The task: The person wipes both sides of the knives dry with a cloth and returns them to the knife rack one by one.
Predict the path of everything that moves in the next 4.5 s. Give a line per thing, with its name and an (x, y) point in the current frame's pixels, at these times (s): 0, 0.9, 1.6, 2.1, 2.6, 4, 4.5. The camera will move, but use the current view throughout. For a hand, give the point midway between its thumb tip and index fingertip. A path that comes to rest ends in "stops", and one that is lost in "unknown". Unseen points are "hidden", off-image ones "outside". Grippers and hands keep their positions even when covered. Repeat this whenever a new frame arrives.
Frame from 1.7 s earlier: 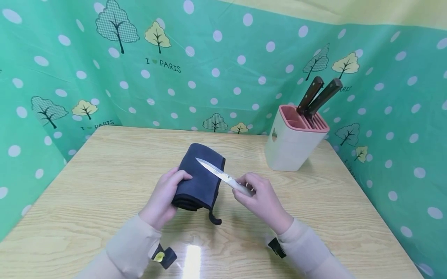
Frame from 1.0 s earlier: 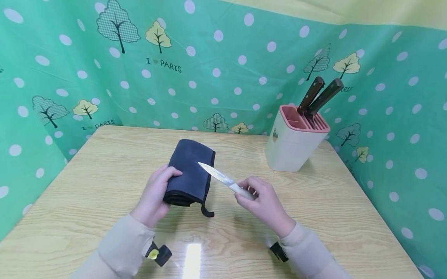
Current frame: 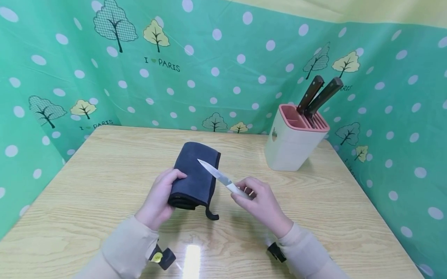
dark navy folded cloth: (195, 177) (203, 183) (206, 188) (209, 190) (205, 187) (183, 170) (185, 172)
left hand: (183, 172) (192, 179) (198, 185) (200, 185) (195, 184) (171, 168) (173, 170)

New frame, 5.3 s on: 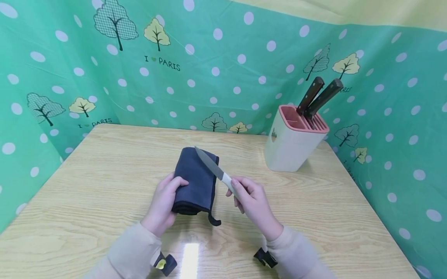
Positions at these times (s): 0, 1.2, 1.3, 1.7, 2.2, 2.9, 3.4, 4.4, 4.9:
dark navy folded cloth: (195, 181) (209, 192) (208, 192) (205, 189) (198, 184) (183, 176) (186, 180) (198, 189) (202, 191)
small white-handled knife: (221, 175) (218, 182) stops
left hand: (185, 179) (199, 187) (199, 187) (195, 187) (185, 180) (171, 172) (173, 176) (187, 185) (192, 189)

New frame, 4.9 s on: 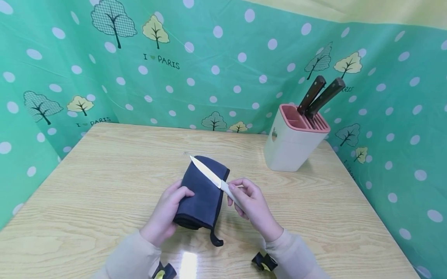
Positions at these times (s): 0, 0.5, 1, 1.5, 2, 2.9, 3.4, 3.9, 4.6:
dark navy folded cloth: (202, 192) (204, 195) (202, 191) (194, 185) (181, 175) (188, 178) (201, 185) (206, 187) (208, 188)
small white-handled knife: (219, 184) (219, 184) (222, 184) (223, 185) (226, 187) (230, 181) (227, 174) (224, 176) (222, 179)
left hand: (191, 190) (193, 192) (190, 187) (182, 182) (169, 173) (177, 175) (193, 180) (198, 182) (200, 183)

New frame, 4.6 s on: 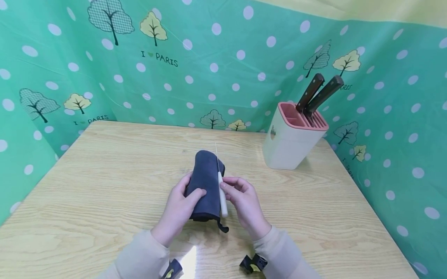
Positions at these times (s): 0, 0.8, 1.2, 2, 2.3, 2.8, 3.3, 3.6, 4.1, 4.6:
dark navy folded cloth: (206, 186) (211, 192) (216, 196) (221, 204) (220, 203) (219, 201) (215, 198) (212, 194) (207, 189) (201, 182)
small white-handled knife: (220, 177) (224, 175) (227, 172) (231, 168) (232, 167) (230, 167) (227, 171) (225, 174) (220, 177) (215, 180)
left hand: (198, 181) (207, 187) (211, 192) (216, 199) (216, 198) (214, 195) (211, 191) (207, 189) (202, 183) (195, 177)
right hand: (218, 184) (221, 177) (224, 175) (229, 168) (230, 166) (228, 168) (225, 172) (222, 174) (216, 179) (211, 183)

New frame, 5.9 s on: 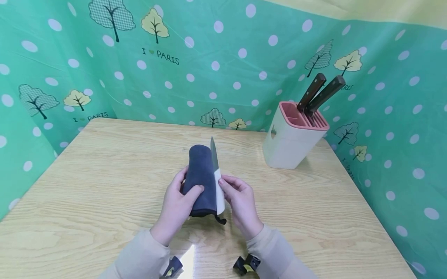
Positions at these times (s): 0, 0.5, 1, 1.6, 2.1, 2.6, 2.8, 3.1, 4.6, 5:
dark navy folded cloth: (200, 181) (200, 180) (200, 180) (196, 177) (196, 176) (202, 180) (206, 182) (210, 187) (219, 199) (214, 194)
small white-handled knife: (217, 174) (217, 176) (216, 176) (212, 179) (212, 179) (217, 176) (219, 174) (223, 170) (230, 164) (226, 168)
right hand: (217, 180) (214, 182) (213, 183) (209, 187) (209, 185) (214, 182) (217, 180) (221, 175) (229, 166) (223, 171)

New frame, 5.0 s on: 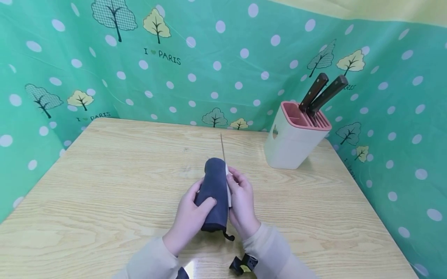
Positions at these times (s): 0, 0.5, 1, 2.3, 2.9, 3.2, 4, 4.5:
dark navy folded cloth: (214, 195) (205, 187) (204, 181) (186, 180) (168, 182) (164, 184) stops
small white-handled knife: (226, 168) (219, 173) (222, 174) (282, 133) (333, 113) (359, 103) (359, 103) (352, 107)
left hand: (209, 190) (201, 182) (197, 176) (177, 165) (157, 167) (153, 169) stops
right hand: (224, 172) (217, 178) (220, 178) (290, 129) (348, 104) (375, 91) (374, 87) (362, 91)

